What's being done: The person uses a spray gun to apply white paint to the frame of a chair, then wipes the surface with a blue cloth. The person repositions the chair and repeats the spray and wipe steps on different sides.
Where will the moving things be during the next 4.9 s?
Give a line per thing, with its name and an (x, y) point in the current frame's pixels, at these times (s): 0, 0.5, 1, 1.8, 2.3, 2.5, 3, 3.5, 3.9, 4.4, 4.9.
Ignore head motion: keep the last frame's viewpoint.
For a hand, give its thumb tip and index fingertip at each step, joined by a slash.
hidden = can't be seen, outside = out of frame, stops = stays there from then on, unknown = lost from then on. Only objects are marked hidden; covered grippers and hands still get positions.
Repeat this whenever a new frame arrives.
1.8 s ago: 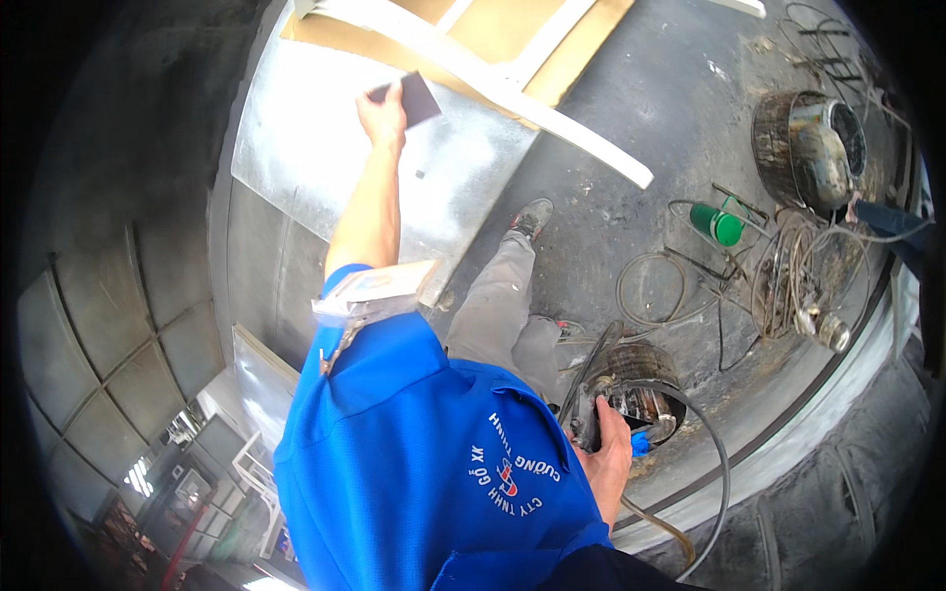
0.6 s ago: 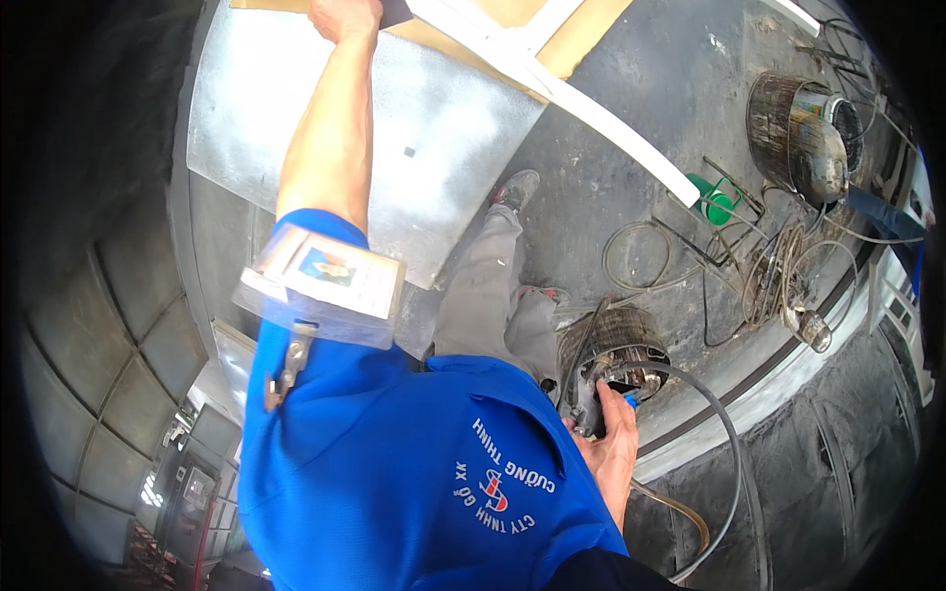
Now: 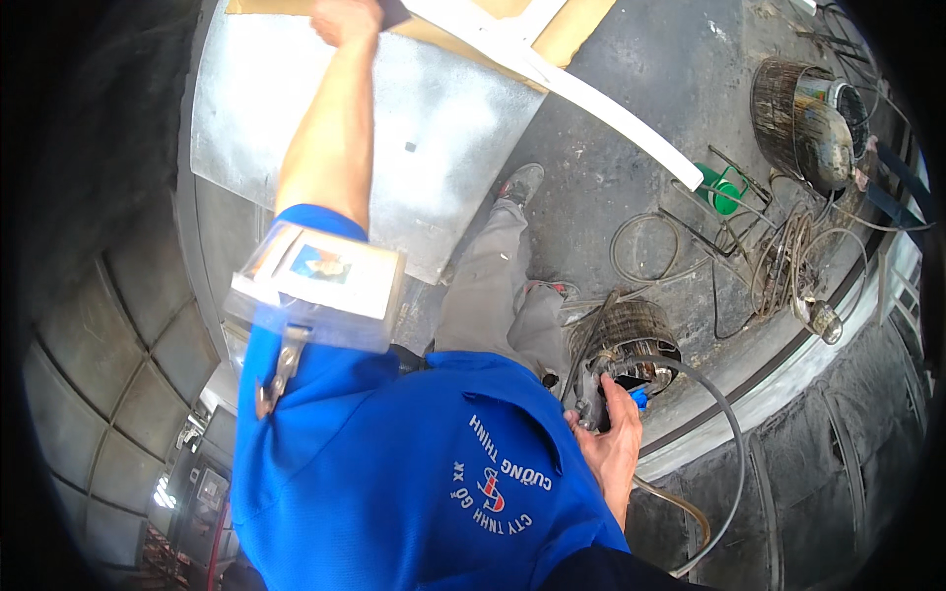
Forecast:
dark square of sandpaper: (392, 13) (420, 49) (425, 12) (427, 3) outside outside (468, 30) (492, 34) (542, 255) (674, 240) (625, 381)
metal spray gun with hose: (588, 394) (591, 391) (589, 380) (604, 371) (611, 362) (617, 361) (614, 358) (618, 349) (624, 371) (625, 409) (576, 466)
left hand: outside/(359, 0) (406, 14)/(380, 27) outside outside outside outside outside/(432, 8) (488, 4)/(466, 18) (555, 232)/(535, 218) (679, 236)/(684, 227) (634, 380)/(639, 372)
right hand: (569, 415)/(607, 378) (570, 412)/(608, 374) (572, 403)/(610, 363) (584, 395)/(622, 354) (588, 384)/(625, 342) (592, 383)/(630, 343) (591, 383)/(630, 342) (594, 375)/(634, 334) (601, 390)/(641, 358) (603, 420)/(632, 403) (569, 466)/(583, 465)

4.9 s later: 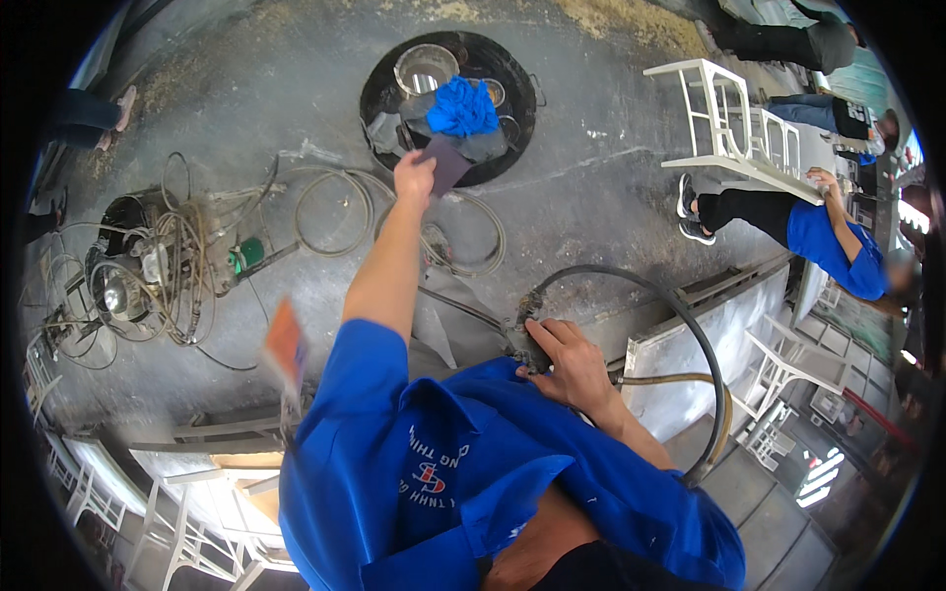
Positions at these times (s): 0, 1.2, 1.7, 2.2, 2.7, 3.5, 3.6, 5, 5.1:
metal spray gun with hose: (528, 343) (304, 496) (265, 579) outside (270, 586) outside outside outside outside
left hand: (430, 159)/(421, 153) (381, 438)/(384, 437) (419, 444)/(424, 440) (387, 465)/(391, 460) (404, 449)/(407, 443) (414, 464)/(418, 459) (415, 463)/(419, 458) (433, 459)/(438, 451) (431, 462)/(436, 454)
right hand: (519, 377)/(525, 324) (320, 508)/(290, 485) (283, 585)/(253, 571) outside (276, 581)/outside outside outside outside outside

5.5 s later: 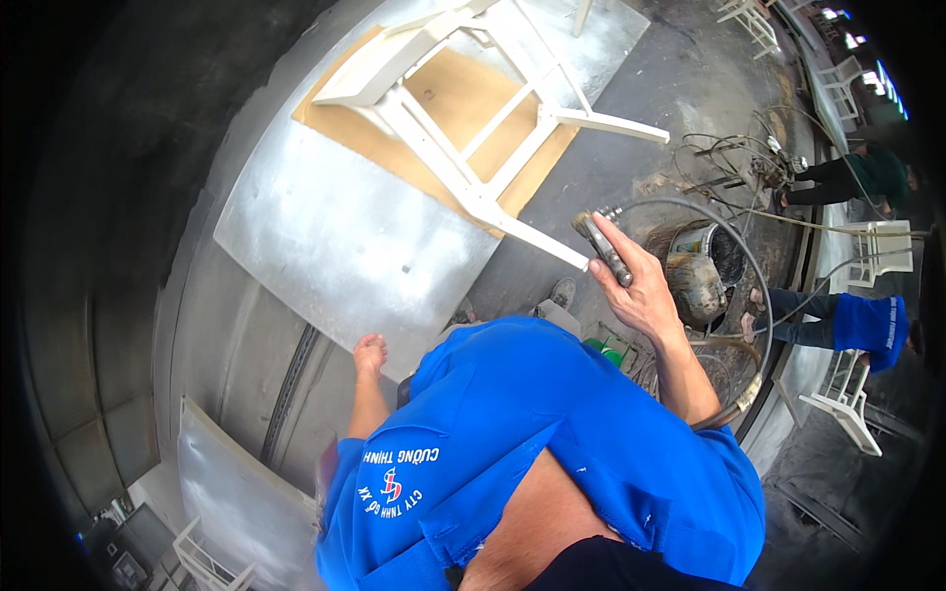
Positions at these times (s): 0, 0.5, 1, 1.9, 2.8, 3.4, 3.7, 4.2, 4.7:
metal spray gun with hose: (603, 248) (706, 221) hidden hidden hidden hidden hidden hidden (520, 164)
white wooden chair: (451, 111) (451, 111) (462, 103) (493, 45) (467, 77) (451, 96) (330, 110) (257, 177) (247, 204)
left hand: (381, 335)/(376, 334) (479, 228)/(470, 231) (372, 20)/(359, 53) (493, 157)/(454, 143) (407, 79)/(349, 97) (293, 54)/(273, 82) (115, 97)/(97, 130) (99, 245)/(85, 268) (73, 327)/(75, 331)
right hand: (592, 263)/(597, 215) (703, 245)/(697, 201) (717, 136)/(707, 114) (715, 35)/(691, 20) (686, 80)/(644, 47) (685, 88)/(647, 61) (546, 92)/(519, 63) (433, 153)/(425, 138) (500, 107)/(525, 117)

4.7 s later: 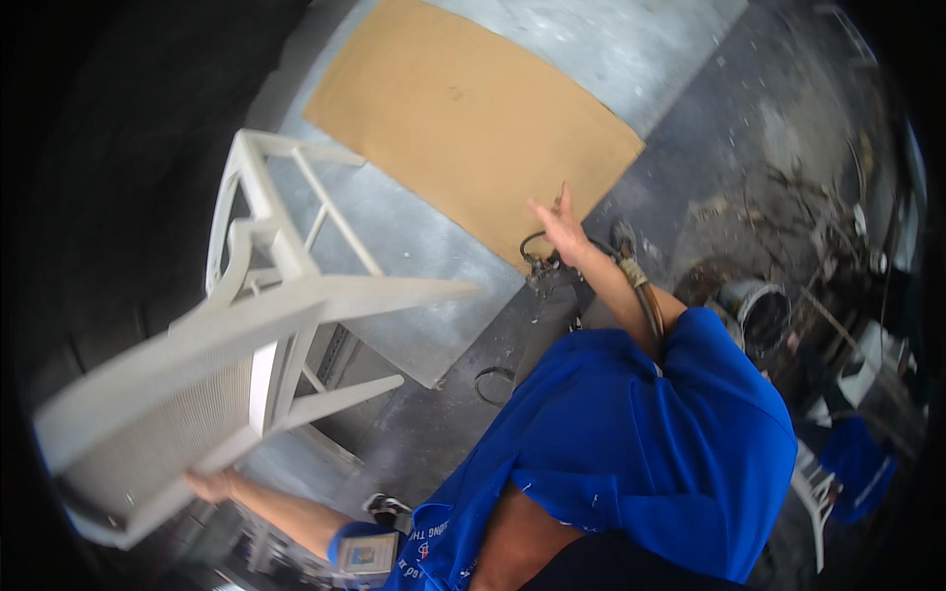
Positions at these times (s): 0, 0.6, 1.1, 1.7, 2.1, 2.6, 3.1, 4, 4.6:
metal spray gun with hose: (544, 275) (588, 258) (640, 241) hidden hidden hidden hidden hidden hidden
white wooden chair: (273, 325) (229, 342) (248, 309) (253, 306) (261, 276) (291, 250) (273, 151) (272, 324) (272, 324)
brown cardboard sheet: (470, 126) (470, 126) (470, 126) (477, 122) (522, 85) outside hidden (104, 374) (296, 431)
left hand: (183, 470)/(182, 462) (159, 461)/(162, 461) (189, 412)/(192, 411) (209, 414)/(212, 414) (216, 403)/(218, 404) (291, 395)/(295, 403) (300, 287)/(256, 327) (509, 421)/(512, 417) (537, 448)/(546, 443)
right hand: (526, 201)/(566, 185) (646, 195)/(647, 194) (627, 187)/(635, 204) (576, 198)/(594, 207) (636, 162)/(630, 160) (809, 193)/(820, 185) unknown

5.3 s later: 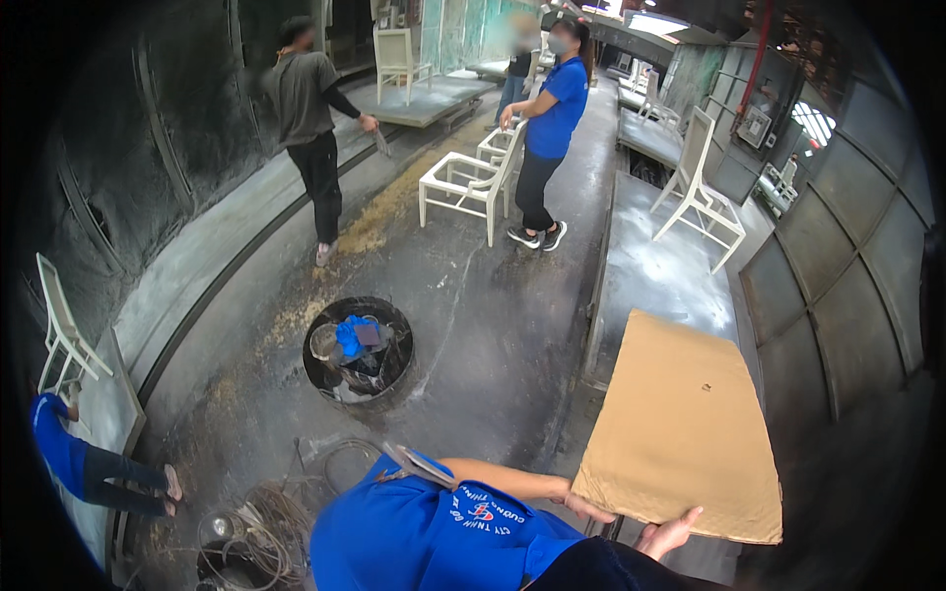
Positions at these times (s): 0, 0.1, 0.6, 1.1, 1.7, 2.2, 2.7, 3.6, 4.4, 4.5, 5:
metal spray gun with hose: hidden hidden (586, 429) (604, 436) (654, 412) (619, 386) (595, 415) hidden hidden hidden hidden
brown cardboard sheet: (683, 431) (686, 424) (684, 372) (643, 348) (645, 342) (652, 346) stops
left hand: (612, 519)/(620, 507) (627, 507)/(634, 501) (641, 367)/(649, 372) (599, 310)/(594, 308) (601, 282)/(602, 281) (559, 316)/(554, 321) (438, 323)/(432, 329) (459, 334)/(454, 338) (463, 335)/(459, 337) (462, 335)/(458, 335) (493, 323)/(488, 324)
right hand: (702, 504)/(689, 500) (706, 488)/(694, 482) (686, 407)/(679, 401) (707, 424)/(706, 445) (726, 434)/(728, 445) (687, 380)/(698, 387) (636, 404)/(649, 413) (570, 377)/(574, 379) (548, 381)/(557, 389) (547, 381)/(557, 389) (559, 392)/(562, 399)

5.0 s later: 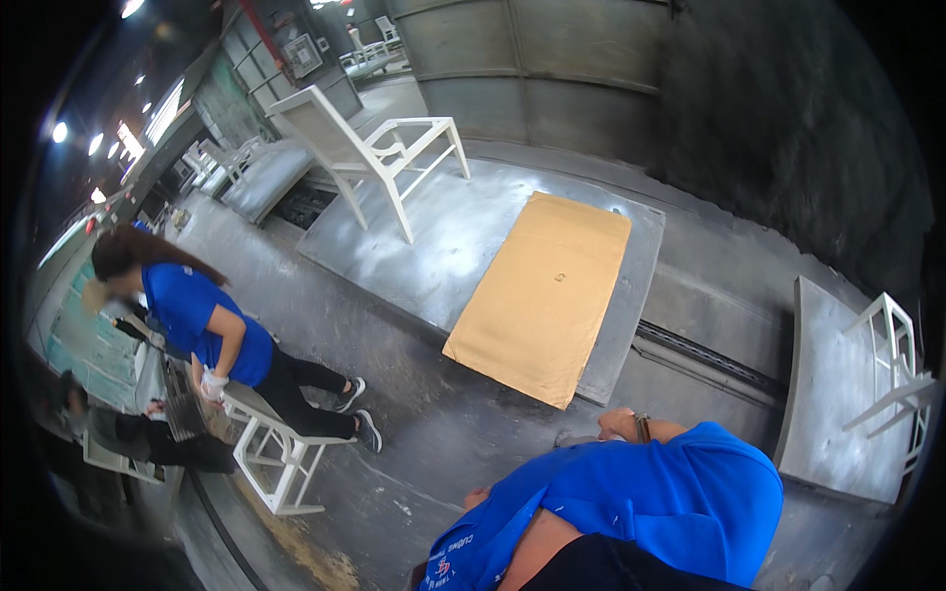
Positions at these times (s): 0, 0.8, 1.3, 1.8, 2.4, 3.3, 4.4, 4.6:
metal spray gun with hose: hidden hidden hidden (588, 336) (543, 292) (469, 222) (412, 164) (432, 167)
white wooden chair: (377, 155) (377, 155) (377, 155) (377, 155) (377, 155) (373, 159) (371, 178) (371, 177)
left hand: (489, 486)/(485, 488) (504, 404)/(503, 406) (540, 374)/(548, 367) (537, 378)/(543, 369) (492, 355)/(506, 352) (332, 101)/(294, 101) (280, 105)/(296, 105) (277, 107)/(292, 106)
right hand: (605, 438)/(609, 432) (614, 426)/(618, 422) (623, 409)/(634, 415) (610, 306)/(631, 303) (568, 387)/(581, 388) (461, 227)/(480, 210) (407, 170)/(414, 149) (425, 175)/(438, 153)

